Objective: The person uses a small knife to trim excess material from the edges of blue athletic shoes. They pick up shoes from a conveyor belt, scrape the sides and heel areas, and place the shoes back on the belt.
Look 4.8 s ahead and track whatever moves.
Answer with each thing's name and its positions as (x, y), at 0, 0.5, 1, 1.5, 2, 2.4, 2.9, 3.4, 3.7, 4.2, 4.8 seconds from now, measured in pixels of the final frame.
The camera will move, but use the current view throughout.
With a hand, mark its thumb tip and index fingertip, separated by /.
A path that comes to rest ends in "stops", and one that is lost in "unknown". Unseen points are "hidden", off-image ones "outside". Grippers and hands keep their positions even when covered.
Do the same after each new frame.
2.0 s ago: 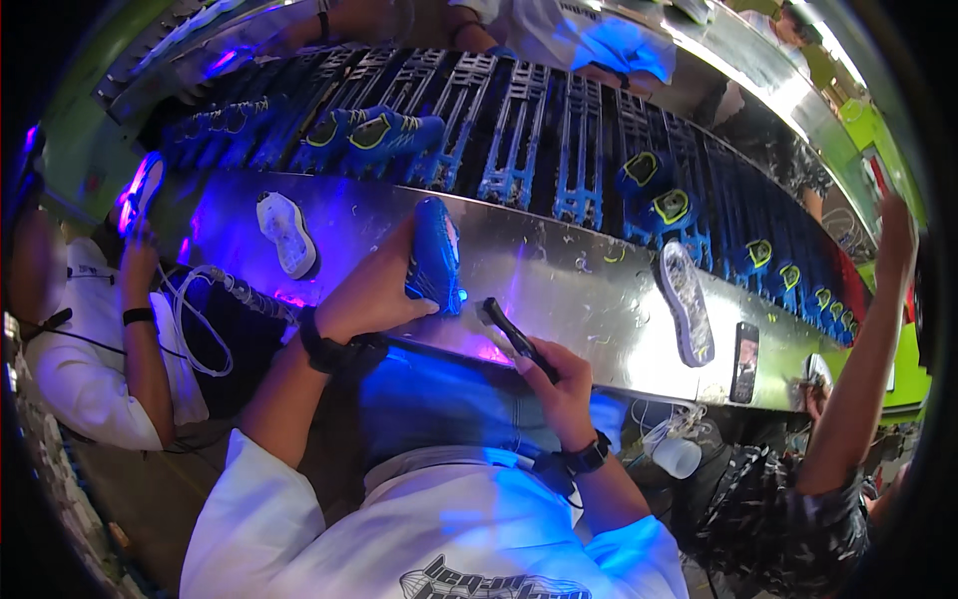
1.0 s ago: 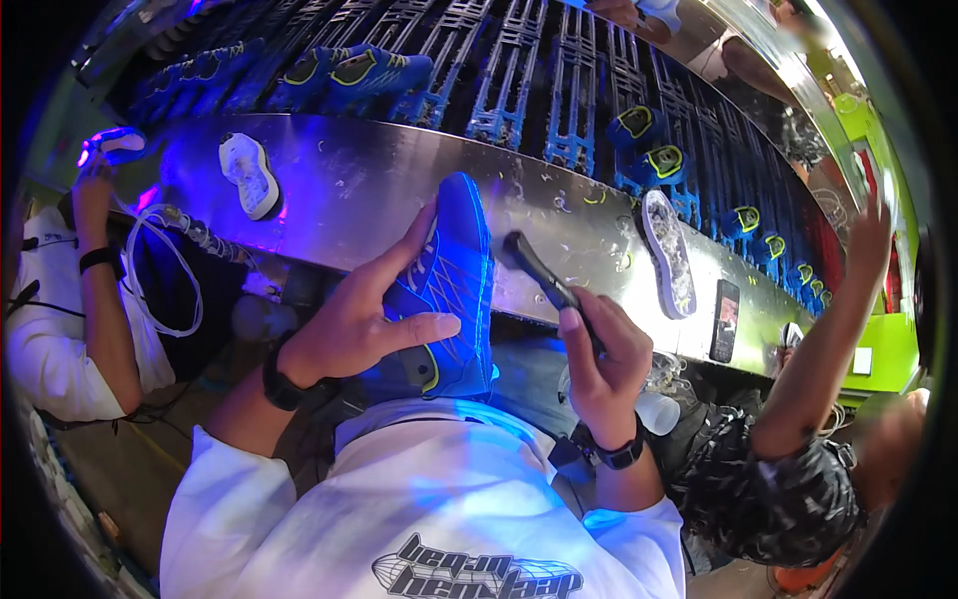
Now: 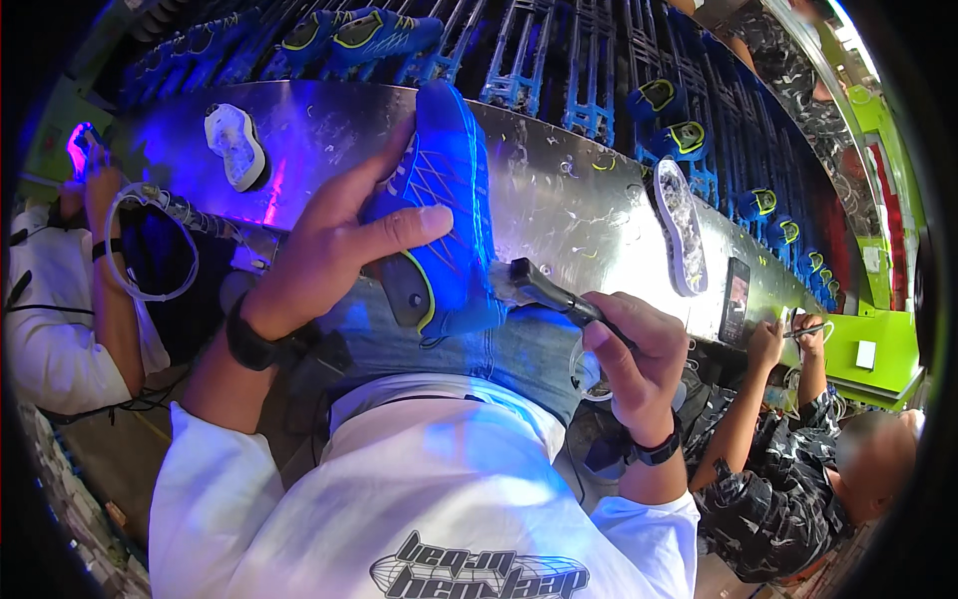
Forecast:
black-handled trimming tool: (561, 298) (568, 269) (561, 224) (568, 233) (576, 241) (708, 291) (710, 329) (711, 317) (689, 294) (513, 235) (429, 235)
blue athletic shoe: (443, 217) (440, 212) (439, 218) (442, 220) (476, 241) (730, 188) (751, 186) stops
blue athletic shoe: (651, 99) (651, 99) (651, 99) (651, 99) (651, 99) (651, 99) (651, 99) (636, 108) (610, 77) (341, 169) (334, 276)
left hand: (447, 213)/(436, 124) (421, 164)/(438, 173) (398, 172)/(441, 219) (417, 229)/(456, 263) (468, 240)/(480, 258) (682, 169)/(678, 149) (737, 190)/(740, 172) (653, 115)/(653, 86) (605, 49)/(607, 61) (364, 225)/(346, 137) (352, 307)/(336, 270)
right hand: (590, 328)/(584, 301) (604, 303)/(607, 271) (612, 254)/(617, 219) (599, 255)/(598, 230) (598, 265)/(593, 256) (714, 324)/(694, 298) (705, 357)/(699, 333) (705, 347)/(700, 324) (684, 333)/(675, 310) (522, 276)/(521, 262) (444, 262)/(445, 253)

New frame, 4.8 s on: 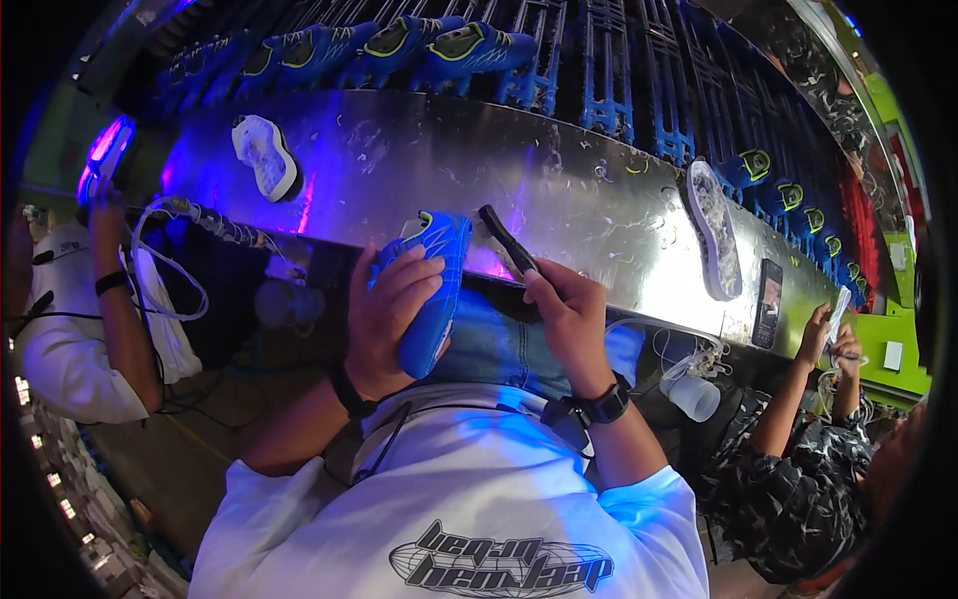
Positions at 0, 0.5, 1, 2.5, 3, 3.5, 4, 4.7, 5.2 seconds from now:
black-handled trimming tool: (512, 247) (493, 299) (509, 314) (525, 241) (542, 237) (565, 235) (570, 233) (583, 234) (605, 187)
blue athletic shoe: (427, 288) (426, 294) (439, 292) (465, 168) (426, 172) (476, 263) (481, 248) (476, 169) (490, 179)
left hand: (440, 318)/(436, 282) (441, 321)/(431, 282) (448, 319)/(451, 266) (462, 227)/(470, 146) (435, 223)/(425, 133) (489, 301)/(471, 175) (489, 259)/(484, 165) (460, 136)/(473, 130) (469, 193)/(472, 150)
right hand: (530, 273)/(526, 264) (516, 328)/(509, 315) (534, 343)/(529, 332) (539, 265)/(536, 247) (561, 275)/(554, 257) (601, 275)/(592, 257) (602, 273)/(598, 260) (625, 264)/(622, 248) (652, 220)/(650, 187)

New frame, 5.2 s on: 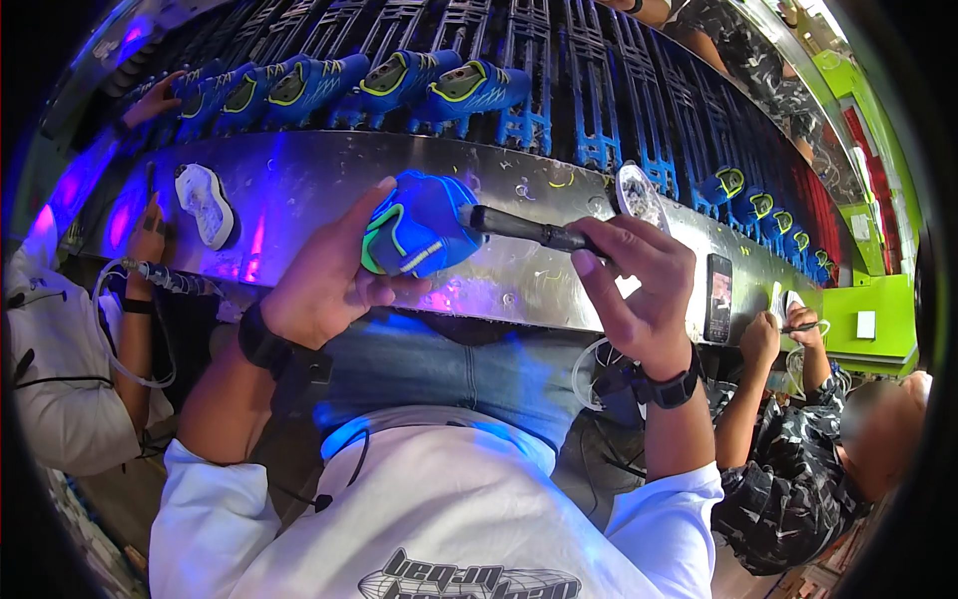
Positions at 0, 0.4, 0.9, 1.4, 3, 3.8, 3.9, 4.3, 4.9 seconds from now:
black-handled trimming tool: (531, 231) (535, 230) (550, 254) (552, 249) (619, 305) (653, 313) (659, 308) (631, 278) (528, 271)
blue athletic shoe: (422, 225) (418, 233) (437, 250) (475, 288) (581, 275) (676, 155) (692, 132) (492, 111) (492, 111)
blue athletic shoe: (476, 90) (476, 90) (476, 90) (476, 90) (476, 90) (476, 90) (476, 90) (436, 85) (305, 173)
left hand: (402, 242)/(406, 192) (376, 210)/(429, 241) (405, 238)/(461, 268) (452, 292)/(462, 244) (525, 278)/(543, 221) (658, 143)/(649, 114) (654, 122)/(642, 87) (451, 91)/(452, 58) (298, 167)/(306, 130)
right hand: (582, 260)/(578, 226) (578, 253)/(575, 220) (579, 275)/(575, 247) (576, 278)/(571, 273) (645, 323)/(637, 313) (648, 355)/(645, 335) (655, 351)/(651, 327) (625, 326)/(614, 315) (536, 313)/(539, 294)

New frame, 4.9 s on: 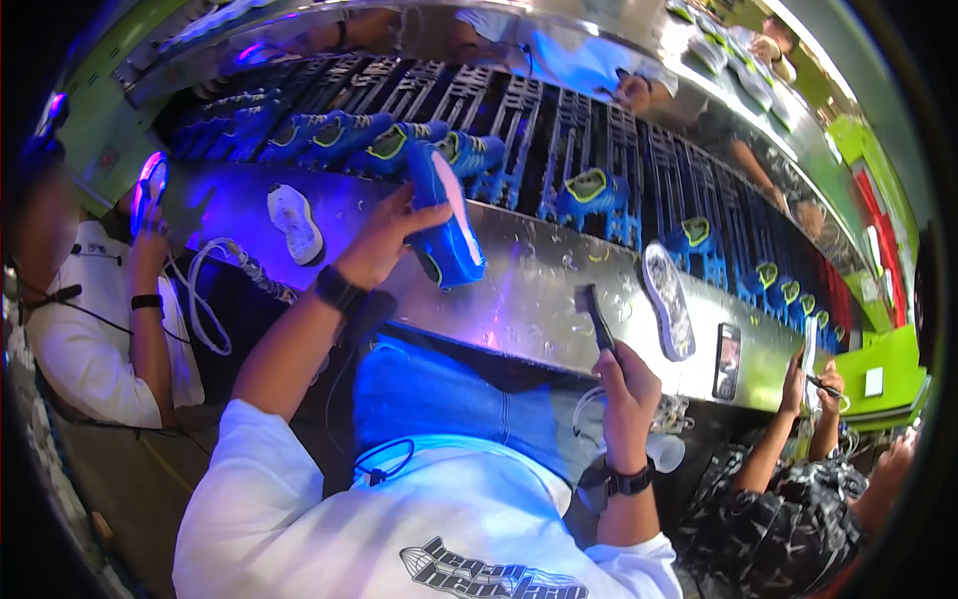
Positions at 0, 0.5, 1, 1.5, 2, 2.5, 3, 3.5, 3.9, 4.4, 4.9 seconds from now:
black-handled trimming tool: (600, 325) (510, 320) (474, 330) (483, 368) (532, 353) (527, 302) (503, 305) (523, 309) (534, 307) (533, 344) (540, 355)
blue athletic shoe: (443, 217) (426, 334) (418, 342) (431, 337) (480, 317) (474, 276) (457, 245) (435, 264) (464, 317) (465, 309) (466, 296)
left hand: (447, 209)/(449, 186) (435, 362)/(432, 315) (430, 365)/(421, 325) (440, 361)/(441, 310) (463, 337)/(475, 274) (460, 302)/(473, 249) (449, 287)/(461, 222) (442, 289)/(426, 210) (468, 340)/(458, 253) (466, 318)/(459, 248) (467, 296)/(460, 238)
right hand: (605, 356)/(606, 346) (525, 343)/(517, 338) (490, 354)/(485, 347) (500, 394)/(495, 381) (543, 379)/(548, 359) (541, 323)/(541, 304) (511, 322)/(511, 307) (539, 331)/(536, 319) (554, 334)/(554, 319) (553, 364)/(551, 349) (563, 372)/(562, 357)

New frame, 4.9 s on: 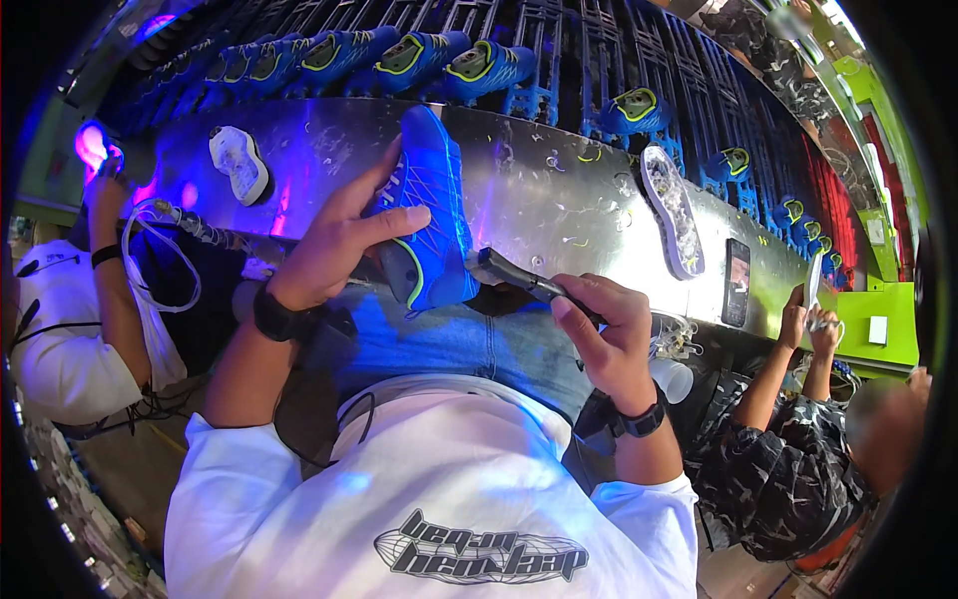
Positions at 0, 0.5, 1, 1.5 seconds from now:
black-handled trimming tool: (528, 282) (536, 261) (558, 246) (569, 219)
blue athletic shoe: (428, 213) (438, 207) (451, 208) (463, 214)
left hand: (427, 212)/(419, 144) (434, 201)/(428, 146) (429, 179)/(448, 182) (423, 188)/(471, 224)
right hand: (558, 303)/(556, 283) (564, 285)/(562, 267) (593, 272)/(595, 246) (609, 244)/(610, 214)

